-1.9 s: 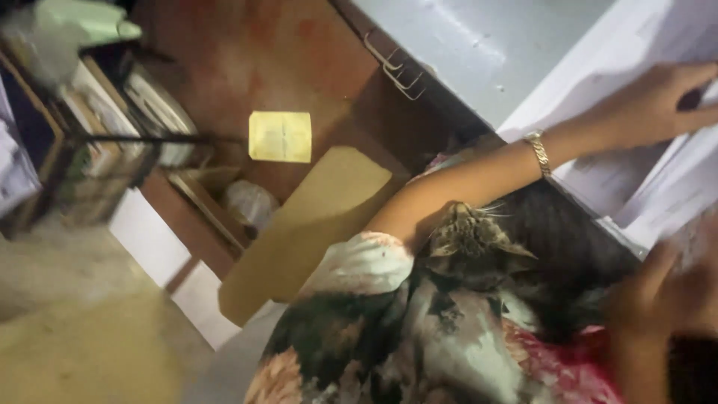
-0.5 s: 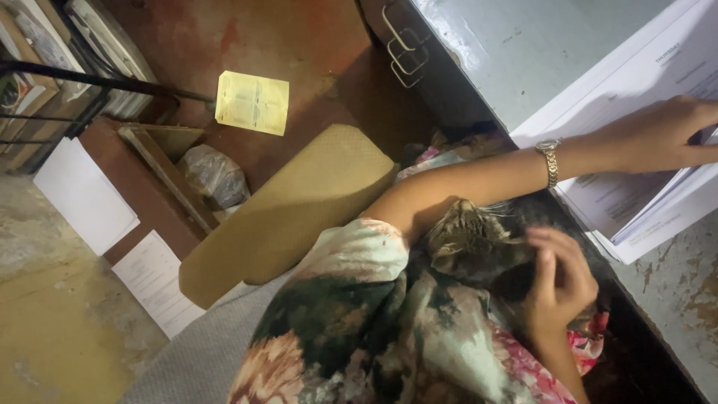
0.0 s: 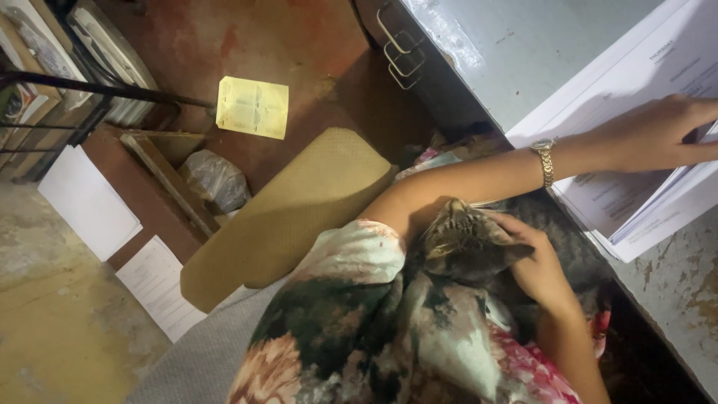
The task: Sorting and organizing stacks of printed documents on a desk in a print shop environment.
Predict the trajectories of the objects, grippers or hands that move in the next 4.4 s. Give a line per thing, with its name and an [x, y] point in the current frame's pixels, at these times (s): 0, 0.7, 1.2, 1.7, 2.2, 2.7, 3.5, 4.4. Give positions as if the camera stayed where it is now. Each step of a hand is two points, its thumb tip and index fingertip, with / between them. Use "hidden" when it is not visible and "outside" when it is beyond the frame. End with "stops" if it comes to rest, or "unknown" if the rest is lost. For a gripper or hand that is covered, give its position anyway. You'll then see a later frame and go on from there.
sheaf of printed white sheets: [673, 191] [670, 188] [671, 189] [672, 188] [674, 183] outside outside outside
right hand: [496, 232]/[477, 216] [494, 211]/[487, 219] [498, 205]/[496, 218] [496, 207]/[494, 224] [497, 204]/[480, 210] [503, 202]/[481, 196] [501, 202]/[484, 210] [497, 193]/[486, 191]

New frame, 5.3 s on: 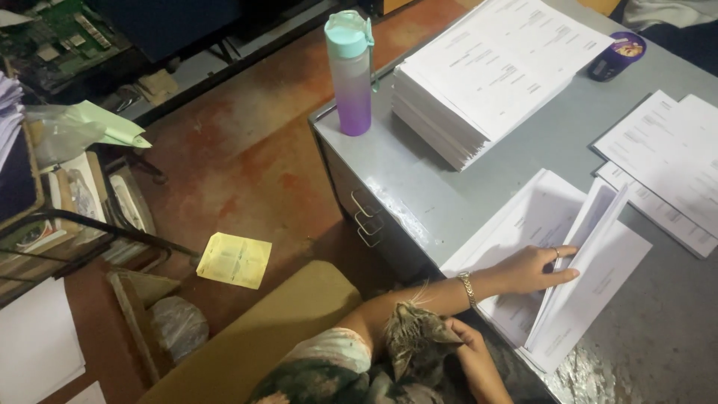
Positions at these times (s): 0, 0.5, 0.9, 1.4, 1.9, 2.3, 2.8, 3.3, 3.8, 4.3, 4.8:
sheaf of printed white sheets: [583, 272] [586, 270] [586, 270] [585, 268] [584, 276] [585, 270] [586, 272] [586, 265] [569, 307] stops
right hand: [440, 335]/[448, 345] [439, 330]/[430, 328] [438, 327]/[430, 321] [437, 334]/[440, 340] [439, 334]/[433, 330] [437, 331]/[434, 324] [438, 329]/[444, 337] [445, 339]/[436, 324] [450, 349]/[446, 356] [414, 354]/[405, 335] [414, 345]/[405, 332]

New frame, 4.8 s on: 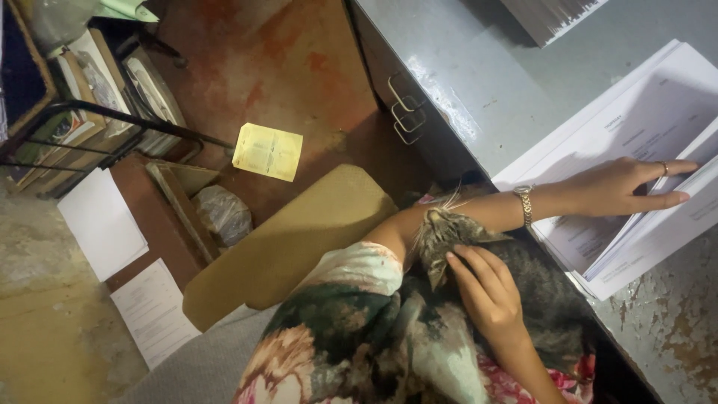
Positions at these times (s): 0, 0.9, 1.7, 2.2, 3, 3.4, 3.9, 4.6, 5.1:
sheaf of printed white sheets: [662, 230] [708, 181] [696, 188] [711, 184] [693, 204] [690, 203] [684, 203] stops
left hand: [677, 201]/[699, 168] [679, 200]/[696, 168] [689, 201]/[681, 165] [688, 205]/[686, 170] [685, 202]/[716, 159] [687, 197]/[717, 155] [681, 201]/[706, 165] [677, 195]/[709, 164] [680, 197]/[699, 163]
right hand: [460, 270]/[451, 255] [464, 279]/[458, 260] [493, 288]/[480, 272] [676, 225]/outside [660, 218]/outside [661, 220]/outside stops

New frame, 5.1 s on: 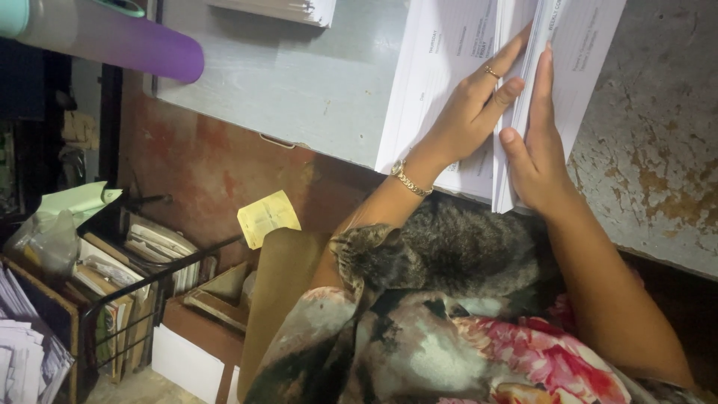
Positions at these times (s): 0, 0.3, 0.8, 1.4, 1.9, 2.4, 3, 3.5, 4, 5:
left hand: [521, 82]/[525, 29] [507, 76]/[514, 20] [523, 82]/[528, 29] [524, 84]/[526, 29] [519, 82]/[522, 30] [508, 78]/[508, 15] [502, 81]/[516, 35] [518, 80]/[522, 29] [505, 75]/[514, 19] [514, 73]/[513, 13]

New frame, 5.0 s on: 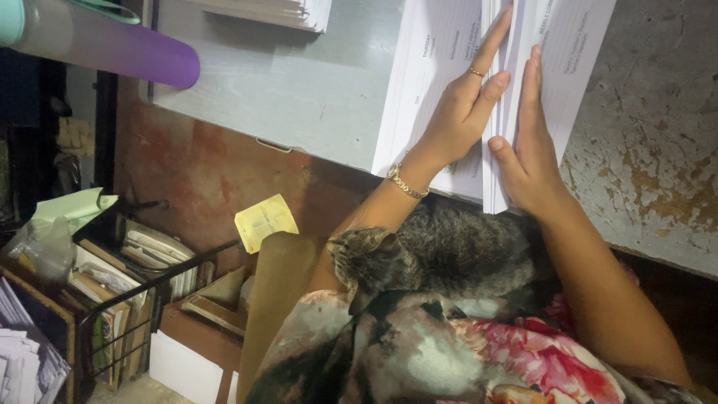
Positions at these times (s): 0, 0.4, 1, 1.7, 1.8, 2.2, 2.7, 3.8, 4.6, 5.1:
left hand: [506, 74]/[504, 16] [506, 74]/[503, 15] [514, 79]/[509, 16] [510, 78]/[505, 16] [508, 77]/[503, 15] [505, 77]/[500, 16] [512, 77]/[498, 11] [509, 90]/[517, 60] [501, 74]/[503, 36] [500, 73]/[485, 10]
right hand: [494, 138]/[537, 60] [522, 121]/[543, 62] [519, 123]/[541, 62] [519, 123]/[539, 62] [520, 123]/[540, 61] [518, 125]/[540, 57] [512, 127]/[538, 59] [477, 141]/[535, 62] [496, 137]/[543, 58] [501, 136]/[543, 62]

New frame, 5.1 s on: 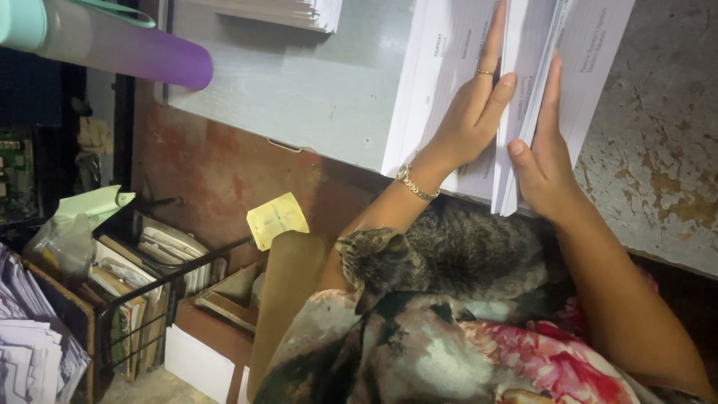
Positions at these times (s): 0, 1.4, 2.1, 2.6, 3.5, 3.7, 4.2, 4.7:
sheaf of printed white sheets: [525, 95] [534, 90] [532, 83] [565, 87] [569, 87] [567, 88] [575, 70] [541, 66]
left hand: [512, 75]/[497, 11] [523, 81]/[512, 10] [543, 91]/[524, 16] [537, 83]/[540, 23] [533, 88]/[528, 26] [533, 87]/[528, 25] [532, 86]/[526, 21] [531, 91]/[539, 31]
right hand: [513, 140]/[557, 64] [520, 138]/[557, 60] [512, 138]/[547, 62] [559, 130]/[551, 71] [594, 120]/[567, 84] [589, 113]/[563, 69] [612, 111]/[583, 101] [564, 121]/[571, 89]

